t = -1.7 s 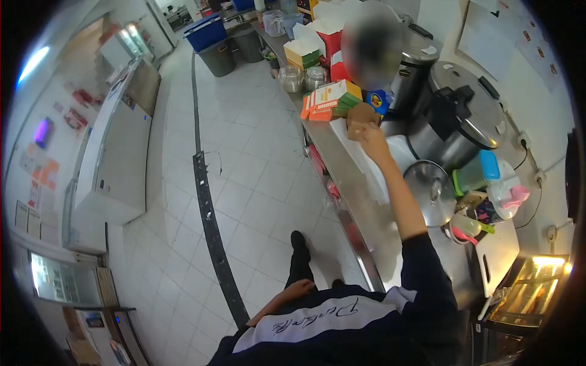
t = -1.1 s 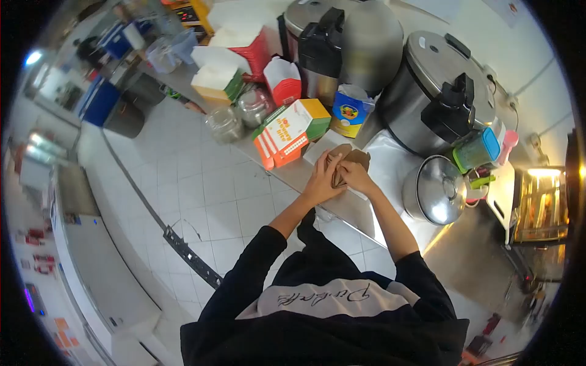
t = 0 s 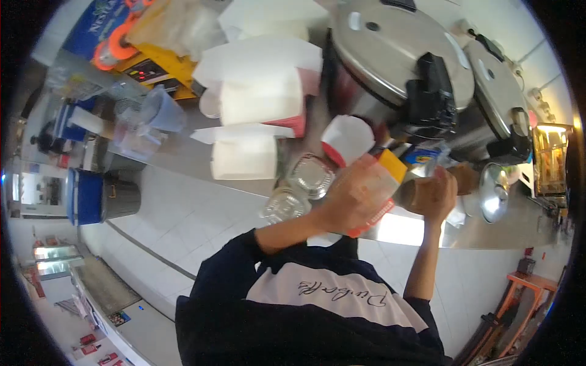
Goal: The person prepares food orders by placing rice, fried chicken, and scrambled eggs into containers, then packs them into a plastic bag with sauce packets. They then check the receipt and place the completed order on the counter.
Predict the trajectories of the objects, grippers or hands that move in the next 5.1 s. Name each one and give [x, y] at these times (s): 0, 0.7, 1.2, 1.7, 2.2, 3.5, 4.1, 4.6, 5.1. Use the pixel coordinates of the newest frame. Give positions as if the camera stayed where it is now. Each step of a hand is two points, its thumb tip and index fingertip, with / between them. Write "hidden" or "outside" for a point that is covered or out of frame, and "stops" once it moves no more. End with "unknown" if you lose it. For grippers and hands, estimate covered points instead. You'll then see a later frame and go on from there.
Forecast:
white takeaway box with printed lid: [375, 190] [236, 141] [296, 188] [453, 240] [454, 223] stops
steel rice warmer lid with black handle: [499, 96] [499, 96] [499, 96] [499, 96] [503, 93] [504, 78] [494, 98] stops
steel rice warmer lid with black handle: [401, 50] [401, 50] [401, 50] [401, 50] [401, 50] [401, 50] [401, 50] [416, 49] outside
white wrapped rice ball: hidden hidden hidden hidden hidden [535, 186] [450, 217] hidden hidden
left hand: [378, 211]/[389, 188] [209, 137]/[216, 126] [211, 142]/[207, 125] [516, 186]/[527, 160] [545, 151]/[547, 128] [564, 134]/[560, 106] [509, 118]/[506, 82] [474, 98]/[463, 58] unknown
right hand: [433, 180]/[436, 167] [238, 153]/[226, 147] [390, 202]/[386, 189] [489, 244]/[493, 239] [521, 233]/[522, 229] [534, 194]/[528, 169] [441, 224]/[457, 212] [467, 228]/[461, 218] [435, 86]/[423, 72]

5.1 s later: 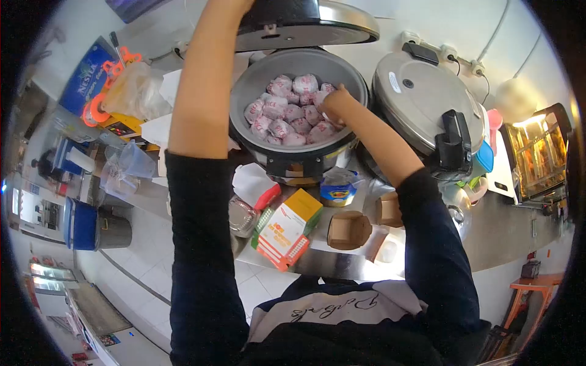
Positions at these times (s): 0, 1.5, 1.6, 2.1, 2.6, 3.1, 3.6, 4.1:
steel rice warmer lid with black handle: [307, 23] [301, 98] stops
pink-printed rice wrapper: [324, 101] [413, 240] [415, 234] [417, 207] [408, 213] [411, 220] [417, 209] [405, 205]
red rice ball: hidden hidden hidden hidden hidden [430, 211] [426, 214] [375, 240]
left hand: outside [393, 239]/[397, 231] [417, 243]/[414, 230] [426, 218]/[421, 207] [394, 208]/[398, 204] [397, 198]/[400, 202] [389, 212]/[378, 199] [391, 211]/[385, 209]
right hand: [337, 119]/[324, 108] [439, 229]/[418, 217] [433, 224]/[419, 212] [433, 212]/[425, 199] [418, 222]/[425, 211] [429, 201]/[424, 204] [431, 199]/[433, 198] [415, 204]/[417, 203]

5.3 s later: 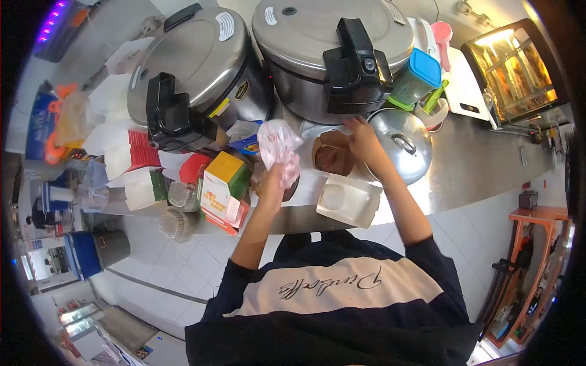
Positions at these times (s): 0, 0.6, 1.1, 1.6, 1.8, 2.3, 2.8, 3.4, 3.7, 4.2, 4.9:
brown paper box: [332, 153] [312, 150] [280, 189] [274, 191] [277, 193] [285, 195] [315, 195] [464, 186] [480, 163] [488, 161] [488, 161]
white takeaway box with printed lid: [349, 200] [349, 200] [349, 200] [349, 200] [349, 200] [349, 200] [357, 205] [480, 201] [497, 171] [512, 148] [512, 148]
pink-printed rice wrapper: [279, 149] [293, 130] [293, 130] [293, 130] [293, 130] [293, 130] [293, 130] [293, 130] [293, 130] hidden hidden
left hand: [281, 162]/[284, 151] [267, 158]/[275, 152] [245, 174]/[270, 166] [246, 177]/[275, 169] [248, 182]/[278, 173] [266, 184]/[294, 179] [288, 183]/[310, 174] [454, 176]/[455, 179] [472, 156]/[469, 157] [496, 98]/[497, 92] [541, 155]/[544, 152]
right hand: [348, 134]/[344, 123] [334, 134]/[330, 126] [308, 183]/[306, 171] [302, 192]/[301, 180] [302, 197]/[301, 186] [308, 198]/[315, 192] [386, 205]/[385, 204] [493, 215]/[490, 214] [509, 180]/[506, 180] [526, 160]/[527, 161] [536, 141]/[535, 139]

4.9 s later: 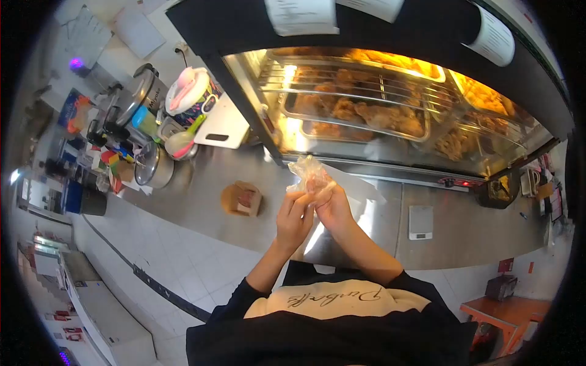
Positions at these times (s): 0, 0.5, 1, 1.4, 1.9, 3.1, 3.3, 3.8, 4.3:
white takeaway box with printed lid: [355, 194] [355, 194] [355, 194] [355, 194] [329, 190] [362, 233] [374, 238] stops
sliding glass door: [476, 124] [476, 124] [476, 124] [480, 137] [414, 118] stops
metal tray of fried chicken: hidden [525, 115] [525, 115] [525, 115] [525, 115] [531, 127] [530, 128] [528, 126] [526, 131]
left hand: [310, 203]/[311, 195] [421, 216]/[426, 214] [458, 271]/[463, 269] [336, 194]/[319, 186] [322, 194]/[309, 198] [355, 246]/[341, 251] [451, 223]/[442, 227] [525, 127]/[522, 127] [513, 124]/[512, 130]
right hand: [327, 175]/[319, 170] [462, 200]/[433, 186] [507, 199]/[496, 175] [520, 163]/[523, 160] [494, 160]/[491, 156] [531, 132]/[527, 130] [530, 134]/[525, 131] [544, 140]/[536, 139] [549, 166]/[544, 161]

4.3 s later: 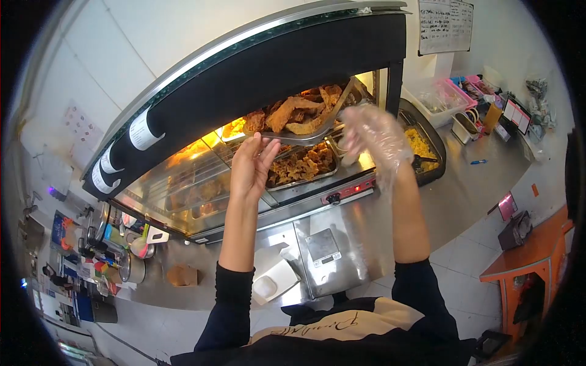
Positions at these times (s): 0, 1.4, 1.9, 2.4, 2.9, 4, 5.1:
metal tray of fried chicken: [300, 114] [288, 122] [287, 125] [293, 118] [286, 127] stops
fried chicken wing: [309, 124] [309, 119] [315, 196] [271, 269] [278, 274] stops
fried chicken piece: hidden hidden hidden hidden hidden [267, 115] [286, 232]
right hand: [348, 118]/[346, 118] [309, 125]/[311, 115] [301, 201]/[294, 194] [265, 253]/[269, 244] [307, 117]/[285, 109] [314, 115]/[288, 102] [300, 232]/[294, 223]

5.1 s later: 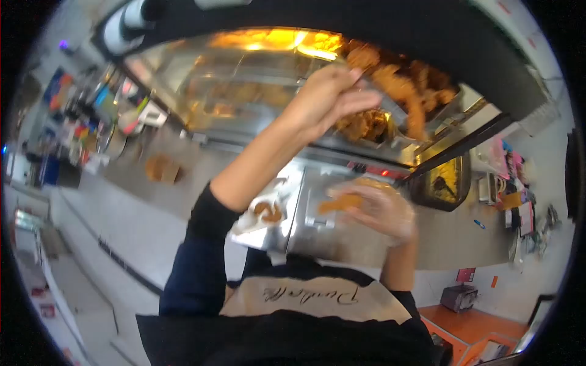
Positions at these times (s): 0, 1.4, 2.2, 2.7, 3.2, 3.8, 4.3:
white takeaway box with printed lid: [261, 215] [261, 215] [261, 215] [261, 215] [261, 215] [261, 215] [247, 216]
metal tray of fried chicken: [403, 91] [397, 90] [381, 95] [375, 88] [376, 87] [439, 84] [427, 78]
fried chicken piece: [341, 203] [267, 216] stops
fried chicken piece: hidden hidden hidden [401, 66] [418, 82] [433, 210] [283, 219]
left hand: [357, 72]/[361, 77] [360, 81]/[362, 92] [363, 92]/[361, 97] [364, 92]/[363, 98] [364, 89]/[363, 96] [435, 78]/[430, 75] [225, 225]/[229, 231]
right hand: [350, 208]/[345, 192] [438, 102]/[433, 75] [391, 72]/[402, 63] [386, 62]/[411, 55] [401, 89]/[413, 72] [439, 217]/[441, 201] [276, 227]/[284, 219]

